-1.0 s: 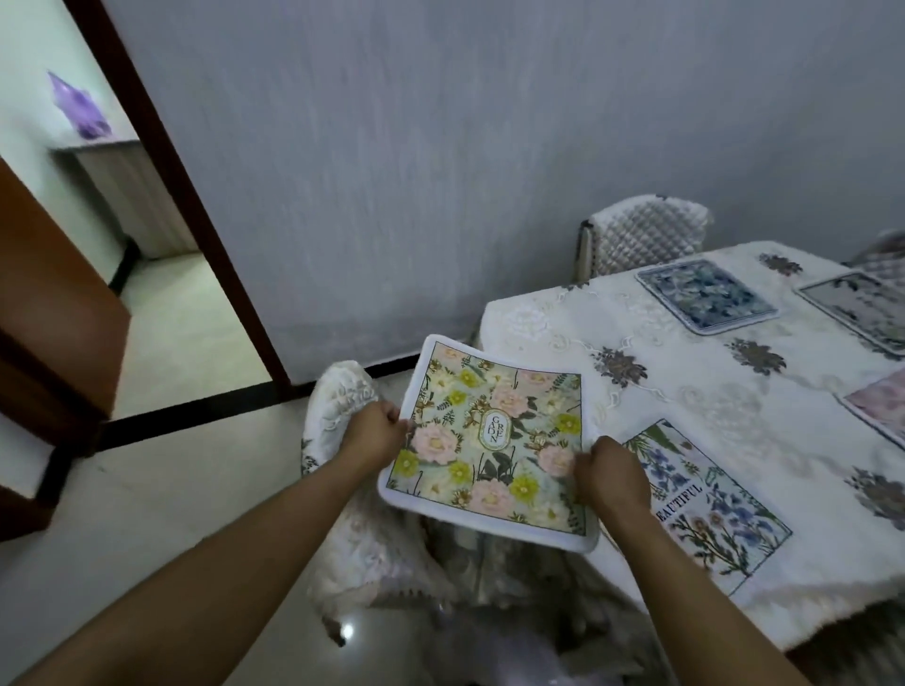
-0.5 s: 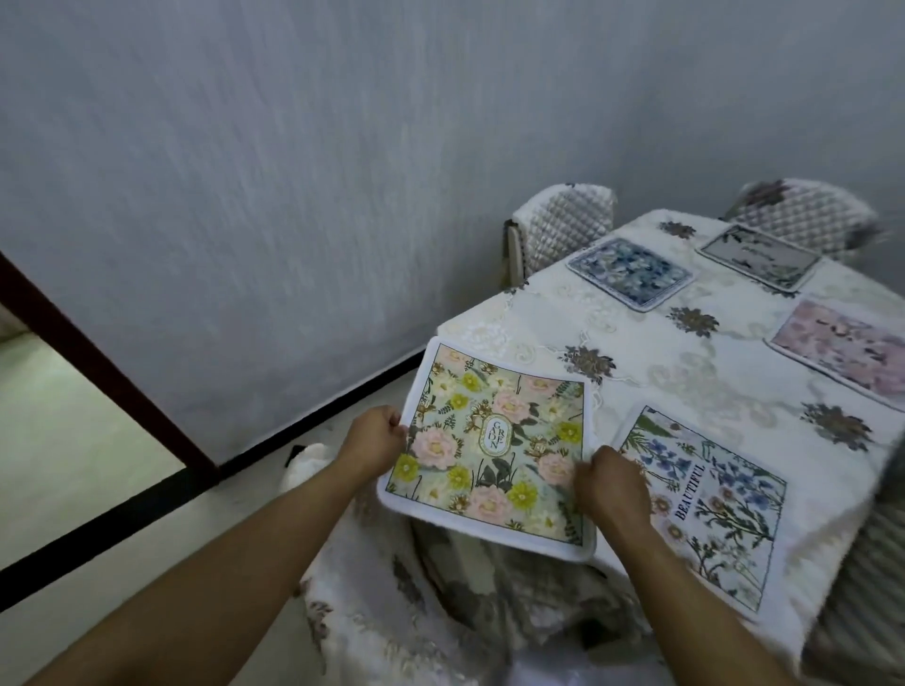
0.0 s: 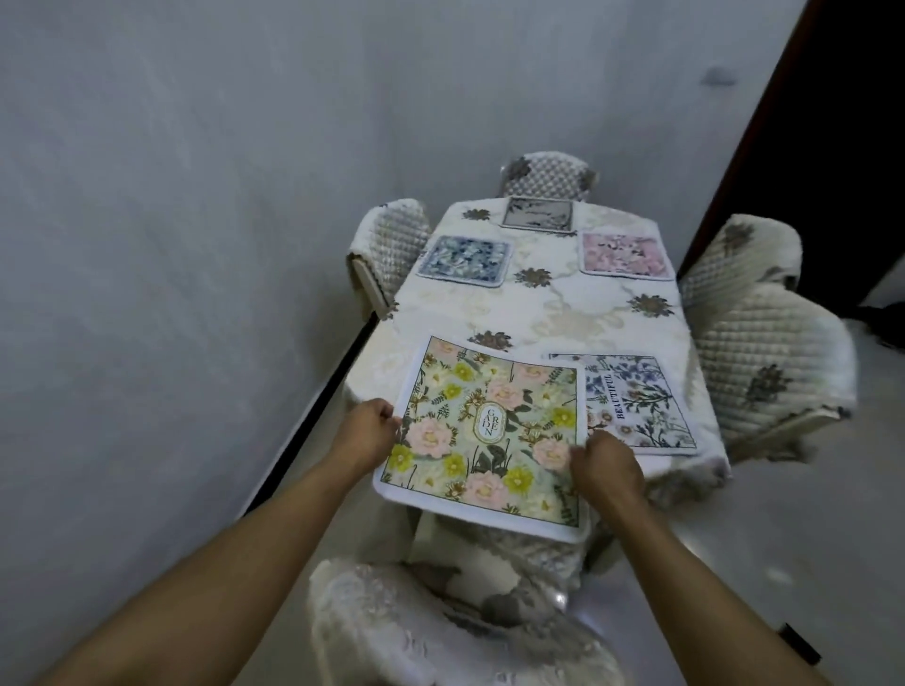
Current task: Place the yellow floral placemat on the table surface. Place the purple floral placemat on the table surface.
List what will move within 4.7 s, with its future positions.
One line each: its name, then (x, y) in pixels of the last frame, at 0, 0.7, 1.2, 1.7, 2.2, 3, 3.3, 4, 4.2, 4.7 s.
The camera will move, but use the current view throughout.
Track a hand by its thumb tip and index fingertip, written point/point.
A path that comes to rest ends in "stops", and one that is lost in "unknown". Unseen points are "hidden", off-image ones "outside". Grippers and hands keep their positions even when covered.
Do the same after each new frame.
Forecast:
yellow floral placemat: (488, 427) (465, 382) (466, 395) stops
left hand: (396, 416)/(393, 425) (400, 371)/(397, 375) (407, 383)/(400, 387) (425, 359)/(418, 353) (523, 416)/(509, 399) (706, 462)/(683, 436) (737, 415)/(710, 395) (715, 395)/(681, 390) (683, 396)/(659, 399) (659, 424)/(637, 430)
right hand: (577, 447)/(585, 455) (524, 393)/(530, 400) (521, 410)/(524, 415) (530, 385)/(541, 381) (696, 464)/(705, 451) outside/(904, 478) outside (782, 333)/(773, 324) (734, 337)/(726, 330) (659, 342)/(648, 338)

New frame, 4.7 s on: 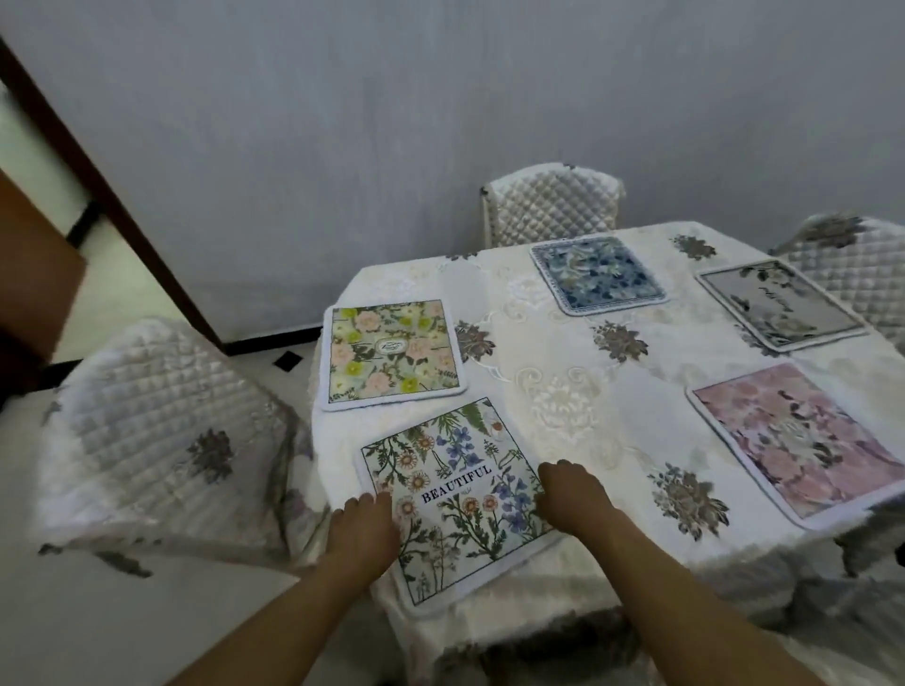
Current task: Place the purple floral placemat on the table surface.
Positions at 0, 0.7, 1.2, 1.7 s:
purple floral "BEAUTIFUL" placemat: (460, 494) (460, 491) (566, 466) (571, 486)
left hand: (391, 524)/(382, 506) (392, 528)/(394, 542) (490, 489)/(498, 513) (524, 505)/(525, 512)
right hand: (538, 494)/(546, 483) (547, 473)/(554, 478) (679, 462)/(686, 475) (677, 474)/(685, 486)

